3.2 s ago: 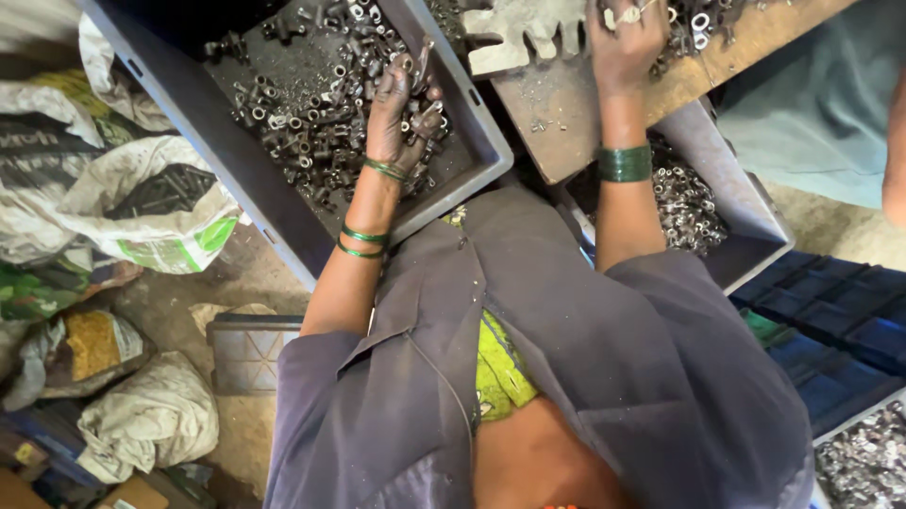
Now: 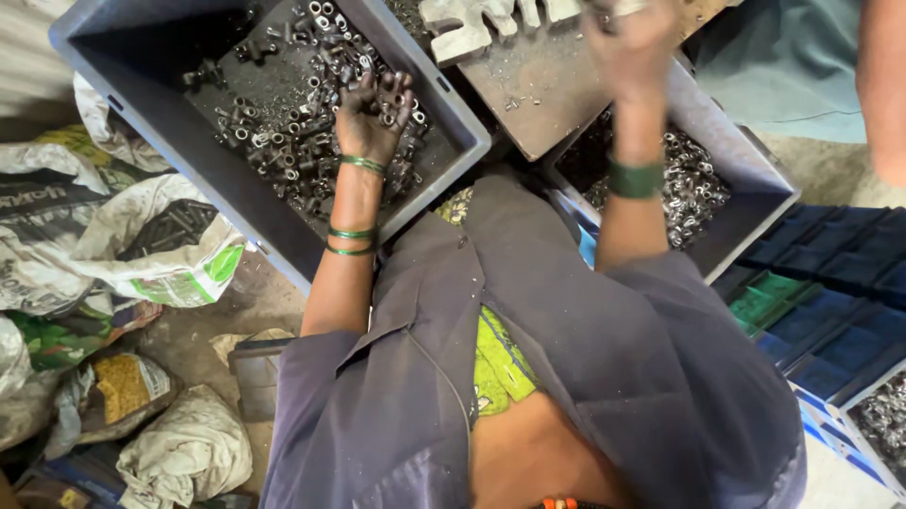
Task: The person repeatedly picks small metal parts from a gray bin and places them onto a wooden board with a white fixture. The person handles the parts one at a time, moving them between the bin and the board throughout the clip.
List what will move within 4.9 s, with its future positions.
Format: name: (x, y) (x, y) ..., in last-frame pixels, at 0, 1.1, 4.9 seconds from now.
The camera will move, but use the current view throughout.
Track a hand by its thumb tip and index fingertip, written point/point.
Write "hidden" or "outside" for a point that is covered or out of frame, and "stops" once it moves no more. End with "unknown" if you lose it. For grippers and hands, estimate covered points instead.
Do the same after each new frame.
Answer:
handful of small dark metal parts: (379, 102) (404, 101) (258, 65)
left hand: (371, 83)/(370, 65) (393, 63)/(402, 54) (271, 42)/(257, 31)

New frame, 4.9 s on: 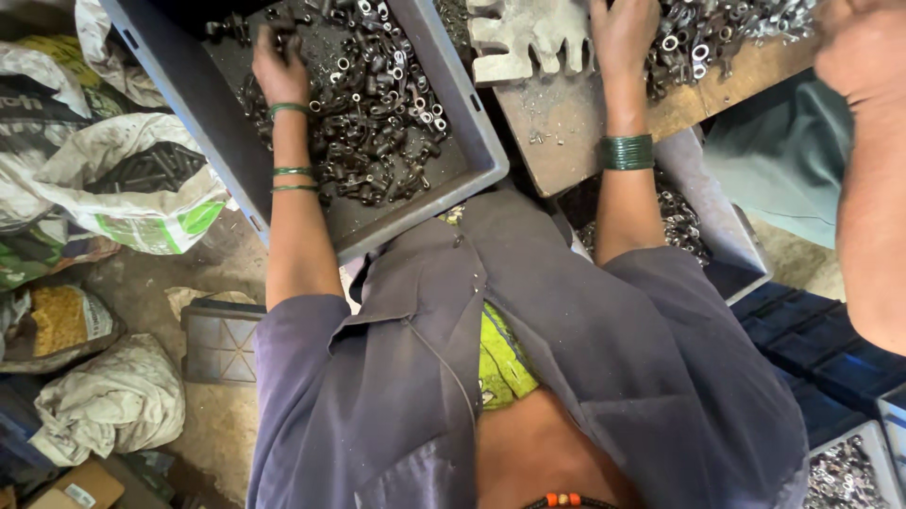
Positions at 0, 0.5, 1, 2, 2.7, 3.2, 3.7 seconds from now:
handful of small dark metal parts: (283, 37) (357, 24) (399, 76) (260, 83) (250, 46) (373, 90) (418, 123)
left hand: (301, 17)/(290, 3) (367, 24)/(367, 1) (399, 68)/(401, 70) (296, 75)/(262, 49) (229, 9)/(236, 6) (342, 57)/(363, 56) (400, 90)/(417, 82)

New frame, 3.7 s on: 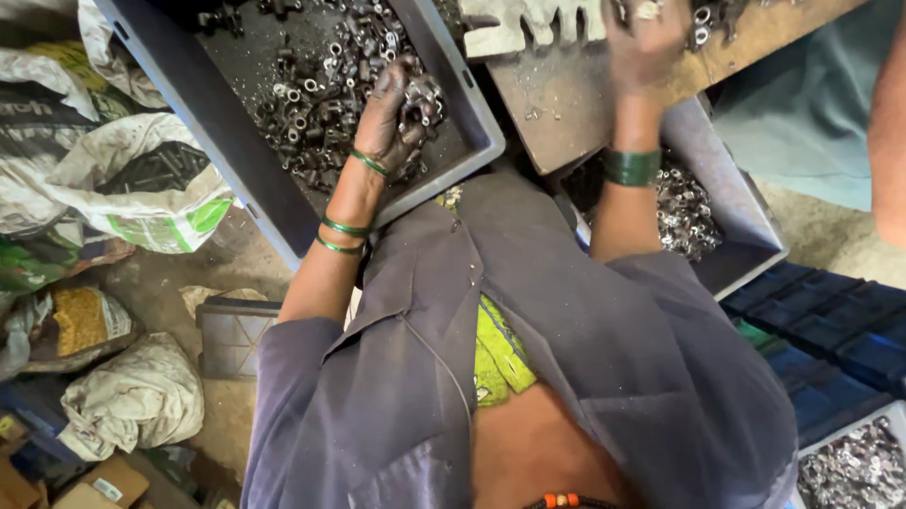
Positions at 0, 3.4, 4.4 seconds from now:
handful of small dark metal parts: (416, 103) (426, 94) (451, 103)
left hand: (396, 69)/(414, 61) (415, 57)/(431, 55) (447, 70)/(460, 85)
right hand: (623, 16)/(633, 8) (670, 67)/(693, 47) (497, 86)/(500, 75)

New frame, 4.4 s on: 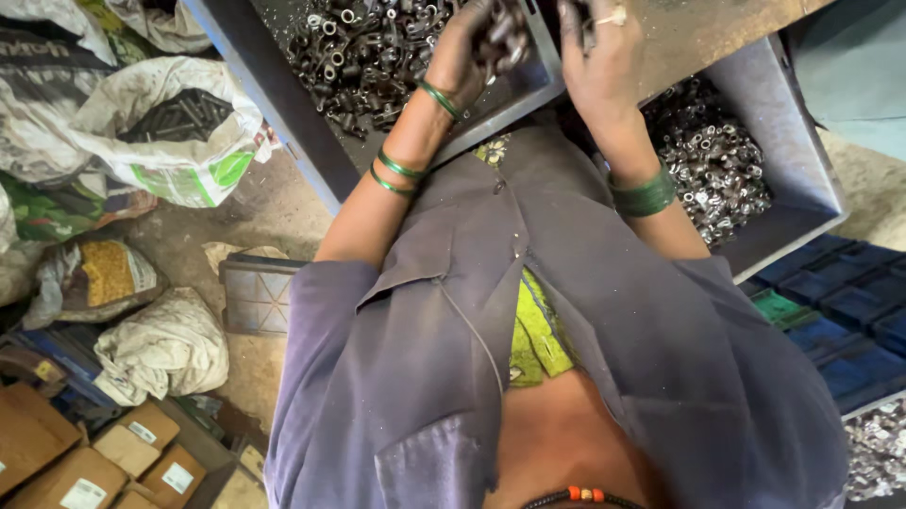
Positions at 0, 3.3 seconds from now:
handful of small dark metal parts: (501, 40) (470, 29)
left hand: outside/(512, 18) outside

